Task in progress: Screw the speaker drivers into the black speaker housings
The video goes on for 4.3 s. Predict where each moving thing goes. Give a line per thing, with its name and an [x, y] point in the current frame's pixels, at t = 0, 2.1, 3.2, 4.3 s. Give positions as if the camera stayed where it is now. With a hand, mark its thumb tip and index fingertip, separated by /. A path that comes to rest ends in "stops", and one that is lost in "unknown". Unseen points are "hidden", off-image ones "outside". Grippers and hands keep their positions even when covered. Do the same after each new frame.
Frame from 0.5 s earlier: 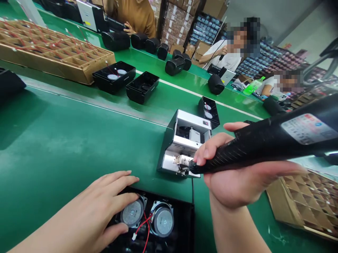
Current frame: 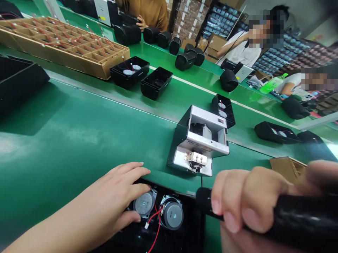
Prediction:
black electric screwdriver: [285, 218] hidden [321, 137] outside
left hand: [134, 212]/[149, 194] [138, 217]/[149, 201] [135, 208]/[148, 193] [138, 219]/[147, 200]

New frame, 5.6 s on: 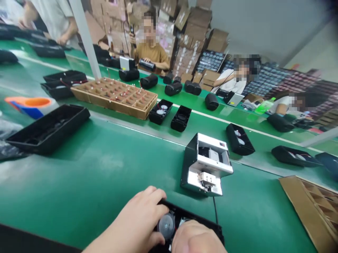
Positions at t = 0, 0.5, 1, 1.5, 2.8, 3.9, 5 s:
black electric screwdriver: hidden outside [284, 164] [280, 196] [203, 178] [281, 158] [214, 212]
black speaker housing with two drivers: [177, 227] [181, 226] [185, 224] [188, 229] [184, 233] [185, 230] [176, 229]

